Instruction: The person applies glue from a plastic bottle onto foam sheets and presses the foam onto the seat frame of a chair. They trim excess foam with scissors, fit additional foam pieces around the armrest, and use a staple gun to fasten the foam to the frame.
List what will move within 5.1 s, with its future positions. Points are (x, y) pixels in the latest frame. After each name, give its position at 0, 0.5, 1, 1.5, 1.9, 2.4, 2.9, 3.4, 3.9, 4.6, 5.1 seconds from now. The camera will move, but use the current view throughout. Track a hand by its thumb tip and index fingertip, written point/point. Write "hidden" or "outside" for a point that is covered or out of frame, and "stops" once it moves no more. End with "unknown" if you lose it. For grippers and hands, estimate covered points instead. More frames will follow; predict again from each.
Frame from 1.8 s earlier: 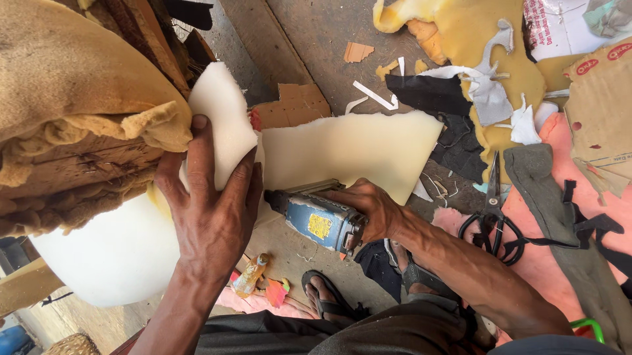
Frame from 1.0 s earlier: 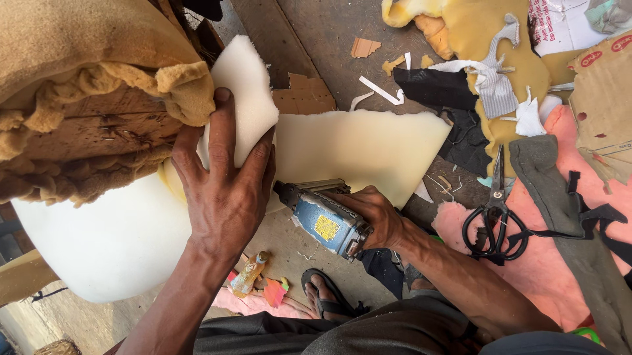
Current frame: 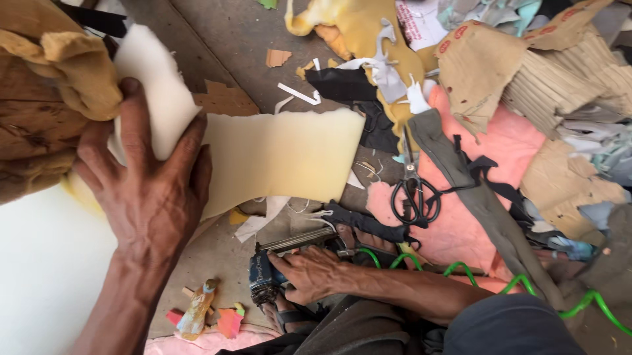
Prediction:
blue pneumatic staple gun: (278, 264) (317, 264) stops
black-handled scissors: (412, 181) (413, 166) (427, 163) (269, 239) (229, 211) (234, 193) (237, 182) (250, 138) (311, 127) stops
white tapered foam piece: (153, 99) (177, 124) (197, 104) (206, 90) (208, 84) (203, 83) (185, 99) (160, 111) (173, 130) (129, 277) (124, 297)
left hand: (199, 157)/(202, 125) (227, 198)/(218, 161) (188, 187)/(165, 145) (204, 176)/(184, 133) (205, 166)/(186, 124) (195, 170)/(178, 132) (181, 180)/(162, 146) (160, 200)/(136, 169) (57, 293)/(11, 272) (18, 338)/outside (170, 275)/(125, 262)
right hand: (291, 292)/(273, 251) (394, 184)/(404, 164) (427, 187)/(454, 163) (292, 232)/(281, 237) (231, 203)/(231, 201) (227, 182)/(245, 186) (224, 172)/(240, 172) (239, 151)/(257, 159) (242, 46)/(238, 0) (203, 225)/(172, 199) (193, 261)/(160, 244)

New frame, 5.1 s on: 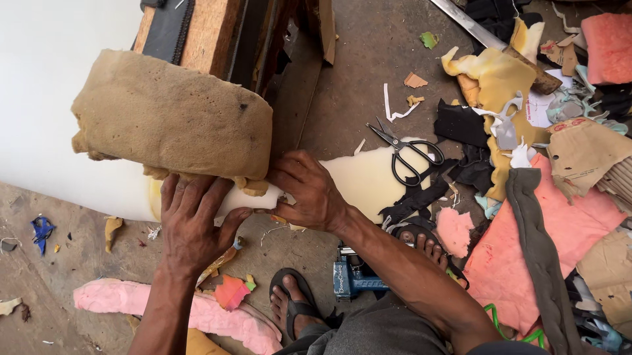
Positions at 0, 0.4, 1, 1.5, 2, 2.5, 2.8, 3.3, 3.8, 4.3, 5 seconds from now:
white tapered foam piece: (232, 199) (225, 193) (221, 195) (200, 181) (200, 175) (216, 173) (224, 168) (202, 176) (201, 181) (202, 184) (196, 206)
left hand: (251, 209)/(229, 174) (235, 192)/(213, 169) (237, 189)/(210, 168) (265, 195)/(229, 174) (292, 166)/(258, 145) (222, 167)/(199, 160) (216, 172)/(171, 164) (262, 173)/(237, 152) (289, 174)/(265, 150) (262, 180)/(229, 165) (221, 179)/(160, 173)
right hand: (271, 209)/(266, 175) (272, 185)/(257, 168) (263, 168)/(257, 160) (273, 148)/(270, 128) (281, 112)/(278, 89) (291, 123)/(289, 98) (291, 124)/(285, 102) (282, 132)/(282, 95) (276, 141)/(280, 107) (265, 159)/(261, 122) (351, 284)/(327, 262)

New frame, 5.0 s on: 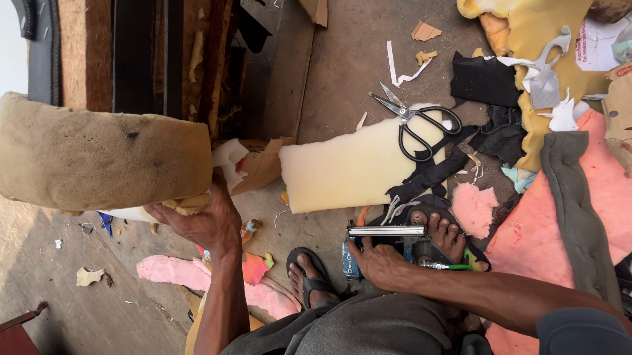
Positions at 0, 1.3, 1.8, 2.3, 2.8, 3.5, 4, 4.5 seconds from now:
blue pneumatic staple gun: (373, 250) (259, 169) (281, 167) (277, 164) (282, 174) (284, 178) (308, 205) (352, 245)
white tapered foam piece: (188, 202) (206, 182) (207, 189) (211, 194) (198, 202) (197, 201) (186, 190) (160, 190)
left hand: (216, 170)/(156, 172) (209, 179)/(183, 175) (225, 179)/(181, 169) (242, 178)/(184, 163) (239, 166)/(176, 157) (245, 166)/(175, 154) (249, 166)/(178, 153) (243, 201)/(248, 182)
right hand: (369, 259)/(345, 237) (270, 202)/(270, 195) (289, 189)/(276, 176) (283, 190)/(282, 196) (283, 197)/(285, 204) (287, 200)/(289, 204) (322, 216)/(323, 189) (391, 135)/(410, 99)

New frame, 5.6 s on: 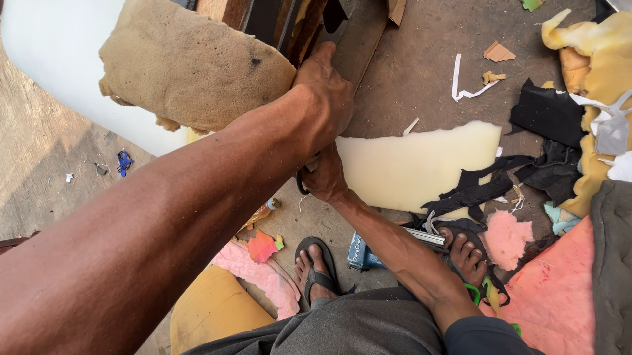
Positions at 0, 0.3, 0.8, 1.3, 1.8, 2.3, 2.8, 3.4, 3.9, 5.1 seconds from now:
blue pneumatic staple gun: (370, 251) (370, 251) (370, 251) (370, 251) (370, 251) (370, 251) (370, 251) (414, 239) hidden hidden
black-handled scissors: (304, 177) (312, 181) (373, 178) (501, 163) stops
left hand: (307, 136)/(315, 112) (363, 135)/(382, 125) (295, 194)/(317, 157) (286, 159)/(267, 136) (249, 108)/(246, 98) (259, 108)/(253, 87) (245, 128)/(209, 96) (189, 163)/(163, 146) (229, 143)/(190, 132) (220, 144)/(183, 120)
right hand: (272, 148)/(290, 108) (288, 146)/(296, 119) (347, 177)/(369, 175) (480, 171)/(536, 146) (437, 194)/(460, 160) (432, 204)/(449, 172) (423, 191)/(440, 149) (494, 153)/(521, 98) (519, 145)/(549, 83) (457, 134)/(476, 74)

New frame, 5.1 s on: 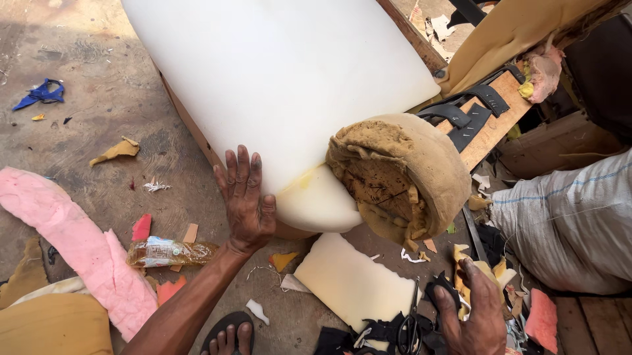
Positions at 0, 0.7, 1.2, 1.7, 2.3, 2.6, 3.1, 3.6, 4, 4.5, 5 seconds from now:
cream rectangular foam sheet: (355, 282) (355, 282) (355, 282) (355, 282) (391, 285) (385, 276) (314, 320) (317, 333) (326, 340) (324, 287) (312, 289)
foam-padded armchair frame: (281, 79) (330, 75) (359, 73) (397, 98) (433, 159) stops
black fabric strip: (383, 331) (383, 331) (383, 331) (383, 331) (383, 331) (383, 331) (383, 331) (383, 331) (440, 339) outside outside

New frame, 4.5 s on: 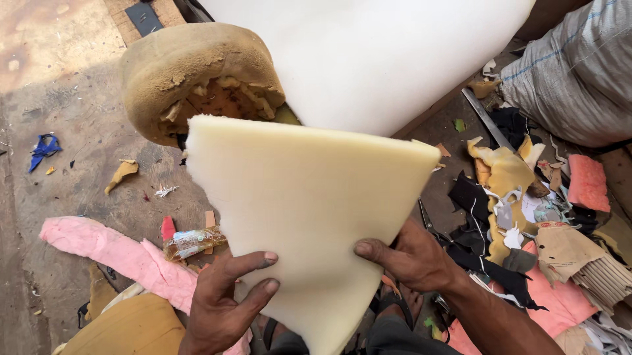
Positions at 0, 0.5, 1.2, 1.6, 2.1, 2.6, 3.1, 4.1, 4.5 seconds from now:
cream rectangular foam sheet: (308, 217) (295, 224) (321, 266) (341, 274) (344, 270) stops
plastic bottle of amber glue: (195, 243) (195, 243) (195, 243) (202, 241) (276, 269) (284, 291) (290, 296) (273, 307) (271, 308)
left hand: (281, 283)/(276, 253) (287, 189)/(278, 161) (237, 207)/(225, 186) (237, 241)/(217, 211) (297, 266)/(271, 257) (302, 272)/(281, 272) (307, 263)/(297, 276) (289, 272)/(281, 297) (296, 292)/(290, 282)
right hand: (360, 246)/(350, 226) (308, 159)/(306, 165) (326, 236)/(327, 227) (335, 241)/(334, 215) (303, 242)/(300, 222) (303, 246)/(298, 235) (304, 243)/(301, 235) (294, 259)/(289, 246) (296, 257)/(290, 247)

